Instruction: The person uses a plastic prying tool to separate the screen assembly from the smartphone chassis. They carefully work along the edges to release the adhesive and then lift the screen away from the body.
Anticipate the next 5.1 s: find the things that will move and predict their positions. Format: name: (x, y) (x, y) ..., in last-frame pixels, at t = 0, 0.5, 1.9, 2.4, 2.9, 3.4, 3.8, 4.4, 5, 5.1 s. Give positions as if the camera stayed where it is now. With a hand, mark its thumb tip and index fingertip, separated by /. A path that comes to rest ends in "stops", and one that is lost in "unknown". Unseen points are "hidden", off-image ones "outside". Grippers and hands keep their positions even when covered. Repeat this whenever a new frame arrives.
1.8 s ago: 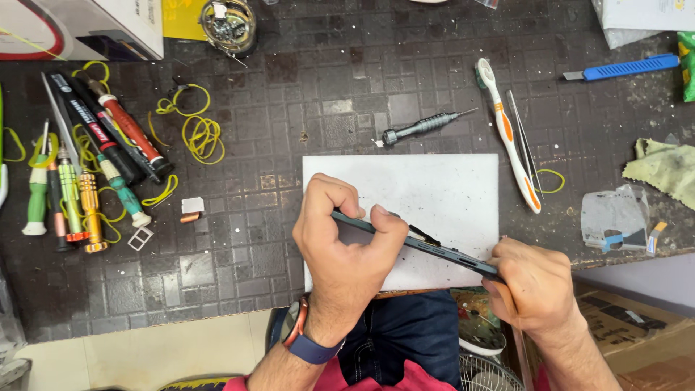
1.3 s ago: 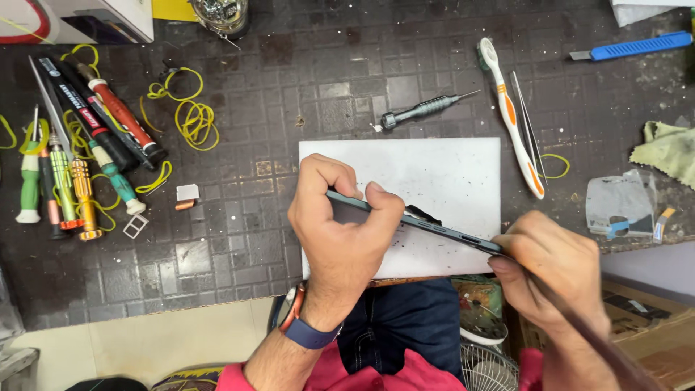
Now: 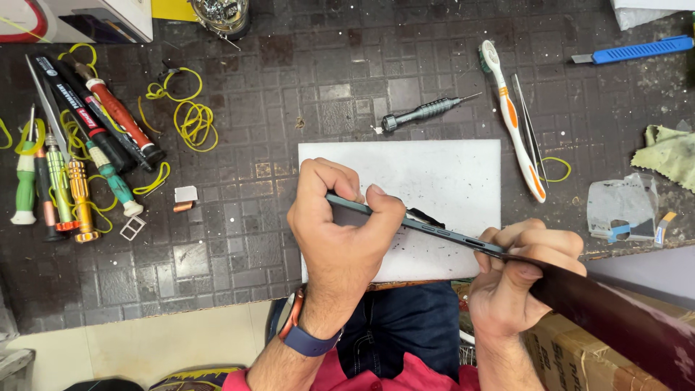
thin dark plastic prying sheet: (619, 321) (615, 324) (622, 337) (618, 346) (615, 322) (611, 315) (609, 296) (606, 327) (540, 343) (532, 342)
right hand: (532, 269)/(533, 249) (506, 269)/(533, 258) (488, 257)/(513, 262) (486, 278)/(515, 258) (491, 263)/(517, 246) (489, 257)/(514, 248) (481, 246)/(513, 235) (500, 254)/(514, 246) (489, 257)/(515, 260) (487, 265)/(511, 261)

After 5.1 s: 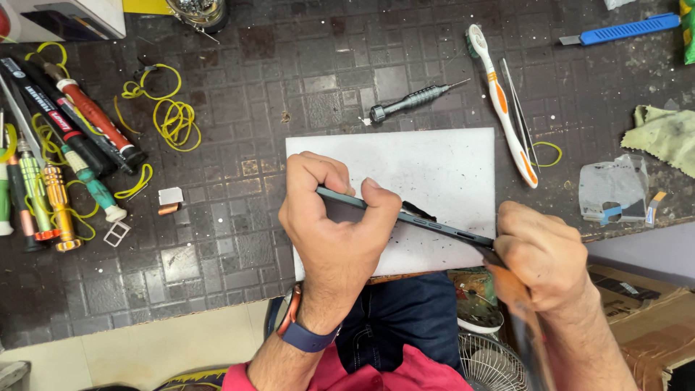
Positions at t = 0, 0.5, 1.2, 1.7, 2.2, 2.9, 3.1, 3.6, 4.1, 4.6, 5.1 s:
thin dark plastic prying sheet: (527, 331) (605, 306) (581, 331) (572, 332) (599, 326) (576, 332) (558, 333) (530, 335) (563, 331) (547, 332) (580, 325)
right hand: (479, 257)/(503, 251) (502, 250)/(526, 242) (487, 253)/(514, 253) (494, 250)/(507, 247) (489, 254)/(518, 253) (493, 251)/(506, 257) (478, 248)/(501, 253) (475, 272)/(498, 255) (490, 272)/(519, 260) (492, 283)/(511, 249) (490, 261)/(512, 257)

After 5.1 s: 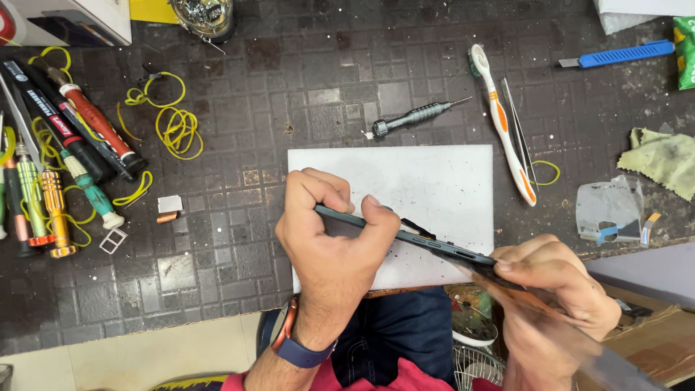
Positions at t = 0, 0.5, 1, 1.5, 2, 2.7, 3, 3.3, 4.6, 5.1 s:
dark teal smartphone: (405, 236) (405, 237) (406, 235) (405, 234) (403, 234) (402, 231) (404, 233) (401, 235) (396, 239) (388, 234)
thin dark plastic prying sheet: (576, 342) (528, 342) (538, 337) (539, 335) (533, 328) (534, 316) (530, 308) (488, 322) (466, 317) (432, 314)
left hand: (372, 200)/(334, 202) (372, 199)/(334, 201) (373, 199)/(335, 201) (373, 199)/(335, 201) (372, 197)/(335, 203) (330, 187)/(342, 199) (301, 213)/(341, 208) (303, 215)/(340, 210) (307, 207)/(338, 206) (302, 209)/(340, 204)
right hand: (487, 276)/(509, 274) (478, 298)/(501, 270) (470, 288)/(494, 253) (439, 291)/(465, 247) (456, 300)/(476, 262) (432, 256)/(454, 245) (430, 266)/(451, 249) (412, 272)/(438, 240) (392, 306)/(427, 245) (393, 264)/(406, 237)

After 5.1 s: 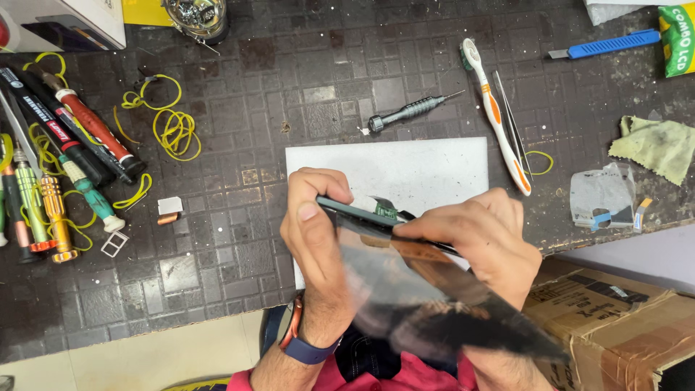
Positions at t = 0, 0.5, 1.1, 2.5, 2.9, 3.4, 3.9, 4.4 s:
dark teal smartphone: (389, 225) (385, 223) (399, 227) (409, 224) (490, 225) (478, 239) stops
thin dark plastic prying sheet: (434, 302) (423, 306) (515, 266) (530, 260) (572, 165) (442, 252) (445, 278) (491, 257)
left hand: (304, 203)/(340, 198) (304, 201)/(342, 200) (334, 186)/(333, 189) (317, 201)/(333, 198) (377, 206)/(383, 206) (409, 254)/(381, 186) (430, 274)/(413, 209) (429, 252)/(415, 211)
right hand: (395, 255)/(407, 227) (390, 253)/(409, 227) (458, 243)/(470, 241) (478, 251)/(503, 246) (618, 238)/(635, 222) (522, 249)/(554, 250) (571, 300)/(566, 281) (562, 282)/(565, 270)

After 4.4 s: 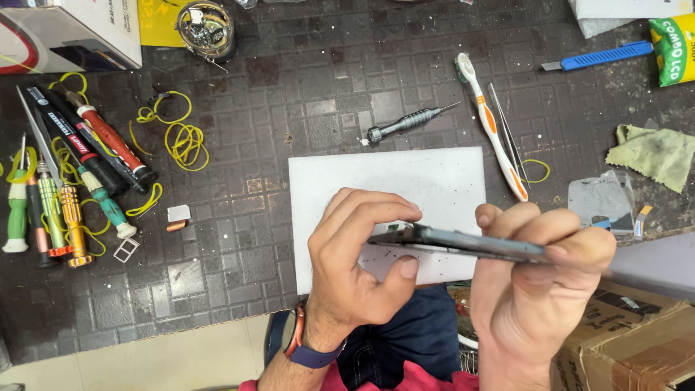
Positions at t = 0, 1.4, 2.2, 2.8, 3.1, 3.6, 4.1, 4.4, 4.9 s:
dark teal smartphone: (462, 241) (458, 240) (462, 199) (468, 226) (458, 250) (441, 264) (434, 262) (436, 268) (435, 274)
thin dark plastic prying sheet: (478, 254) (647, 278) (647, 189) (633, 237) (619, 288) (538, 264) (544, 276) (576, 314) (573, 312)
left hand: (419, 250)/(407, 213) (387, 227)/(422, 221) (439, 261)/(400, 174) (420, 287)/(434, 200) (407, 293)/(426, 244) (391, 278)/(416, 251) (396, 275)/(413, 248) (404, 287)/(414, 258) (400, 289)/(418, 261)
right hand: (543, 276)/(548, 265) (487, 254)/(499, 254) (502, 244)/(506, 242) (495, 238)/(590, 188) (509, 239)/(680, 257) (545, 303)/(595, 233) (552, 281)/(559, 274) (560, 285)/(542, 285) (553, 296)/(535, 303)

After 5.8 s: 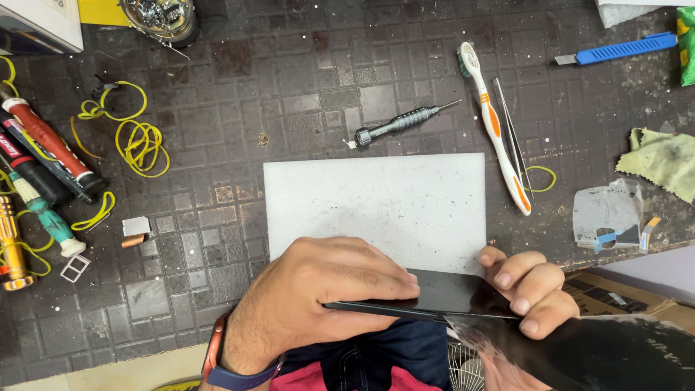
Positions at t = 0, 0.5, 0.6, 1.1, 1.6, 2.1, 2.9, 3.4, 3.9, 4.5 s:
dark teal smartphone: (427, 300) (427, 300) (427, 301) (420, 303) (420, 306) (419, 301) (417, 301) (409, 295) (375, 295) (415, 295)
thin dark plastic prying sheet: (586, 351) (579, 345) (585, 339) (482, 334) (472, 341) (468, 349) (420, 349) (387, 340) (353, 336) (398, 335)
left hand: (387, 323)/(407, 290) (389, 318)/(402, 291) (390, 318)/(403, 291) (387, 321)/(402, 293) (387, 327)/(404, 295) (386, 331)/(401, 294) (387, 331)/(401, 293) (386, 330)/(397, 294) (379, 323)/(393, 288) (383, 323)/(398, 287)
right hand: (543, 320)/(527, 336) (571, 352)/(623, 303) (541, 340)/(608, 300) (505, 344)/(498, 310) (487, 342)/(480, 312) (476, 345)/(469, 316) (426, 332)/(421, 311) (397, 335)/(395, 308) (373, 329)/(364, 302) (425, 338)/(423, 305)

